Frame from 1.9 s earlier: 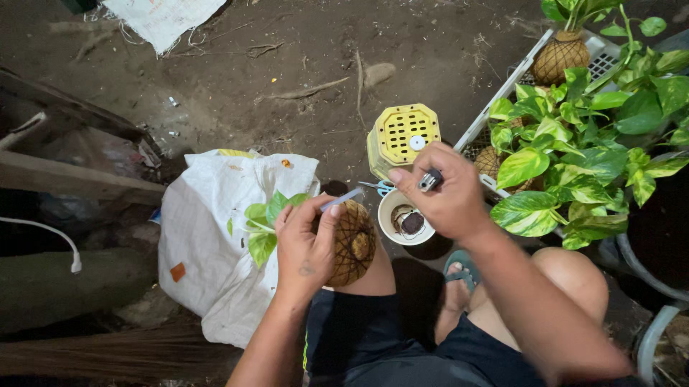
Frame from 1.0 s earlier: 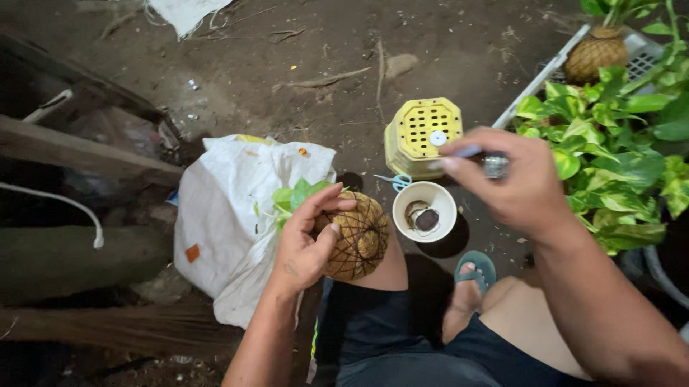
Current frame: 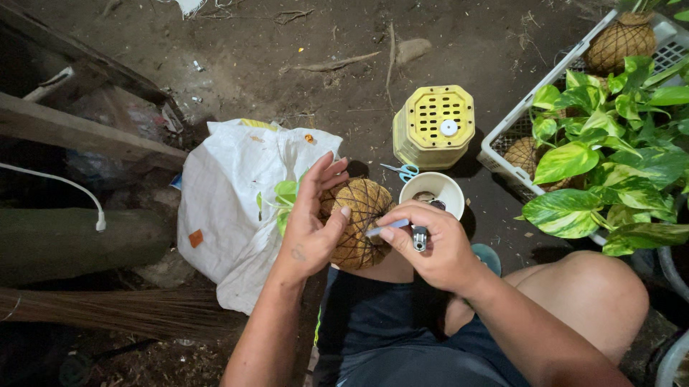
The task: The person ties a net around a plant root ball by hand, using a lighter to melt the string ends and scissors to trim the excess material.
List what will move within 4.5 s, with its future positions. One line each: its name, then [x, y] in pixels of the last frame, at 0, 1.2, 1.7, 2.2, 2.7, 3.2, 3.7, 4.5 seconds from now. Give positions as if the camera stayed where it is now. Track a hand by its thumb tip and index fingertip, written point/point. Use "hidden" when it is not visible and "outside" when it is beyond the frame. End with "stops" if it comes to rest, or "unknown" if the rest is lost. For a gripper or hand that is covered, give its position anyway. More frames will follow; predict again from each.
lighter with metal top: [420, 238] [413, 251] [413, 250] [412, 254] [408, 257] [420, 242] [416, 248] [403, 269]
translucent glue stick: [388, 227] [389, 230] [386, 229] [387, 233] [382, 235] [391, 221] [378, 226] [372, 234]
right hand: [386, 234]/[384, 224] [386, 237]/[381, 226] [383, 236]/[378, 226] [385, 241]/[378, 230] [385, 239]/[378, 230] [389, 227]/[386, 215] [390, 232]/[380, 223] [393, 254]/[374, 241]

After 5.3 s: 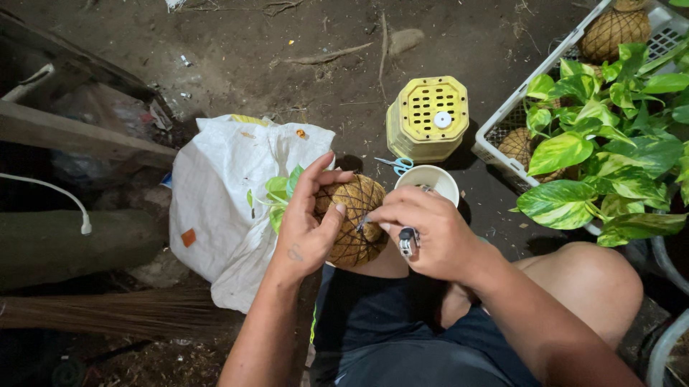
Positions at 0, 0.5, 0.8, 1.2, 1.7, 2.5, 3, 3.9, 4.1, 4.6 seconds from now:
lighter with metal top: [408, 241] [407, 230] [495, 148] [426, 157] [379, 181] [387, 178] [379, 183] stops
translucent glue stick: [368, 219] [405, 174] [433, 140] [377, 137] [336, 178] [350, 178] [359, 182] stops
left hand: [340, 209]/[330, 155] [338, 210]/[329, 155] [336, 203]/[334, 161] [336, 197]/[346, 180] [344, 192]/[351, 184] [342, 191]/[337, 180] [346, 194]/[343, 183] [342, 187]/[343, 182] [344, 189]/[341, 186] [346, 192]/[341, 185]
right hand: [387, 227]/[375, 218] [393, 210]/[383, 196] [438, 152]/[439, 136] [401, 145]/[403, 145] [354, 183]/[358, 195] [390, 153]/[381, 183] [387, 162]/[378, 189] stops

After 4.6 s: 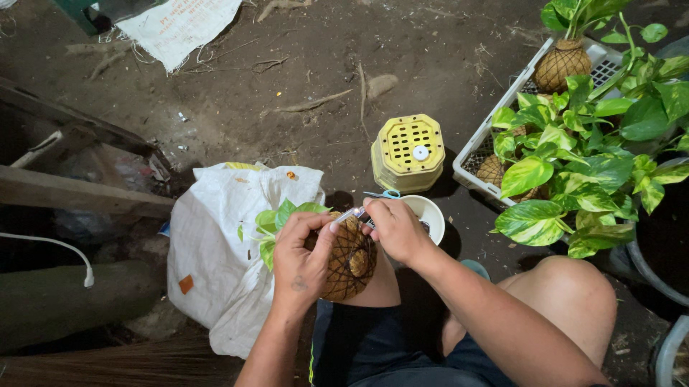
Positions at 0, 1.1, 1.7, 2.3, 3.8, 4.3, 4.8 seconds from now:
lighter with metal top: [366, 218] [366, 219] [408, 196] [354, 251] [393, 263] [395, 277] [392, 280]
translucent glue stick: [344, 217] [348, 218] [330, 209] [332, 205] [358, 252] stops
left hand: [334, 225]/[329, 219] [334, 225]/[331, 222] [318, 218]/[321, 213] [319, 220]/[293, 189] [311, 221]/[289, 192] stops
right hand: [369, 200]/[364, 224] [369, 199]/[361, 223] [386, 196]/[386, 203] [362, 247]/[324, 214] [365, 257]/[361, 247] [372, 260]/[362, 250] [374, 259]/[361, 250]

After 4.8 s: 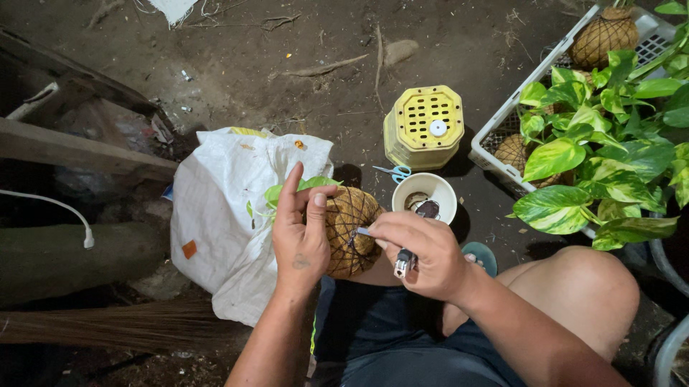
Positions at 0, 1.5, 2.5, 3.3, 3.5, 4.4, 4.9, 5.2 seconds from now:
netted coir root ball with pothos plant: [349, 232] [347, 232] [351, 232] [352, 231] [349, 233] [349, 256] [347, 253] [345, 249]
lighter with metal top: [405, 262] [403, 245] [403, 276] [455, 225] [554, 145] [425, 128] [444, 113] [441, 110]
translucent glue stick: [366, 231] [374, 227] [366, 249] [473, 146] [498, 122] hidden hidden hidden
left hand: [320, 196]/[299, 163] [321, 194]/[301, 165] [326, 195]/[306, 166] [324, 196]/[304, 166] [320, 199]/[300, 169] [333, 273]/[319, 242] [337, 264]/[325, 231] [332, 262]/[319, 228]
right hand: [387, 239]/[374, 230] [376, 231]/[383, 219] [379, 256]/[374, 244] [439, 198]/[442, 193] [520, 124]/[523, 123] [420, 139]/[428, 133] [440, 113]/[448, 108] [425, 105]/[435, 106]

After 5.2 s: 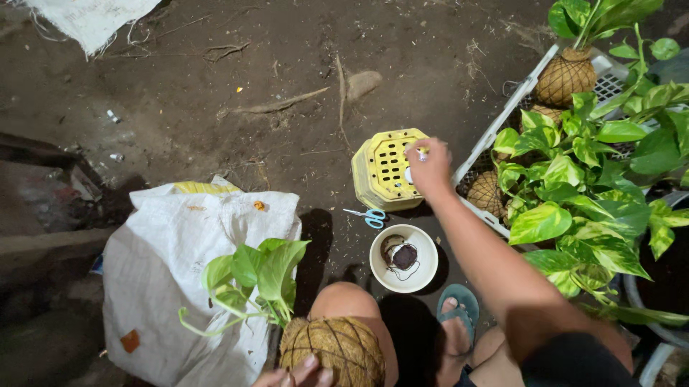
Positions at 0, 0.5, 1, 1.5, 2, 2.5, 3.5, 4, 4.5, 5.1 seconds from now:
netted coir root ball with pothos plant: [333, 356] [358, 376] outside [347, 300] [157, 266] [229, 211] outside outside outside outside
blue-handled scissors: [368, 216] [368, 216] [368, 216] hidden hidden hidden [430, 382] outside outside outside
left hand: [318, 372]/[301, 332] outside/[251, 374] outside [270, 326]/[302, 229] [72, 288]/[144, 220] [158, 228]/[208, 185] outside/[295, 342] outside/[324, 364] [325, 364]/[324, 352] [314, 351]/[310, 346]
right hand: [406, 150]/[416, 149] [381, 341]/[356, 314] outside/[404, 346] [383, 235]/[344, 182] [353, 190]/[355, 186] [366, 214]/[370, 213] [447, 370]/[402, 342] outside outside/[375, 386] outside/[377, 372]

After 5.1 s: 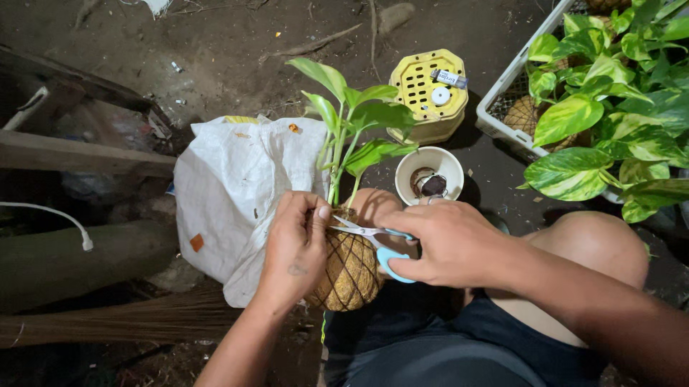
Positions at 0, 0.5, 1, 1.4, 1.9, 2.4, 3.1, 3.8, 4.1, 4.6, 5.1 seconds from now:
netted coir root ball with pothos plant: [343, 269] [349, 269] [353, 270] [353, 269] [353, 270] [345, 266] [381, 261] [375, 281] [375, 278] [374, 282] [379, 266]
blue-handled scissors: [377, 241] [392, 247] [390, 230] [387, 229] [389, 228] [399, 260] [445, 239] [429, 264] [430, 260] [429, 261] [425, 220]
left hand: [324, 210]/[321, 208] [322, 214]/[321, 212] [333, 216]/[332, 213] [334, 219]/[336, 214] [333, 217]/[336, 216] [308, 191]/[315, 196] [329, 188]/[334, 190] [356, 226]/[356, 230] [326, 208]/[327, 209] [352, 241]/[361, 234] [313, 216]/[325, 224]
right hand: [389, 267]/[379, 229] [406, 237]/[383, 263] [409, 213]/[383, 248] [406, 216]/[381, 250] [404, 222]/[380, 241] [382, 273]/[391, 216] [427, 269]/[430, 206] [419, 297]/[419, 231] [421, 294]/[419, 228] [422, 298]/[414, 231] [418, 238]/[408, 199]

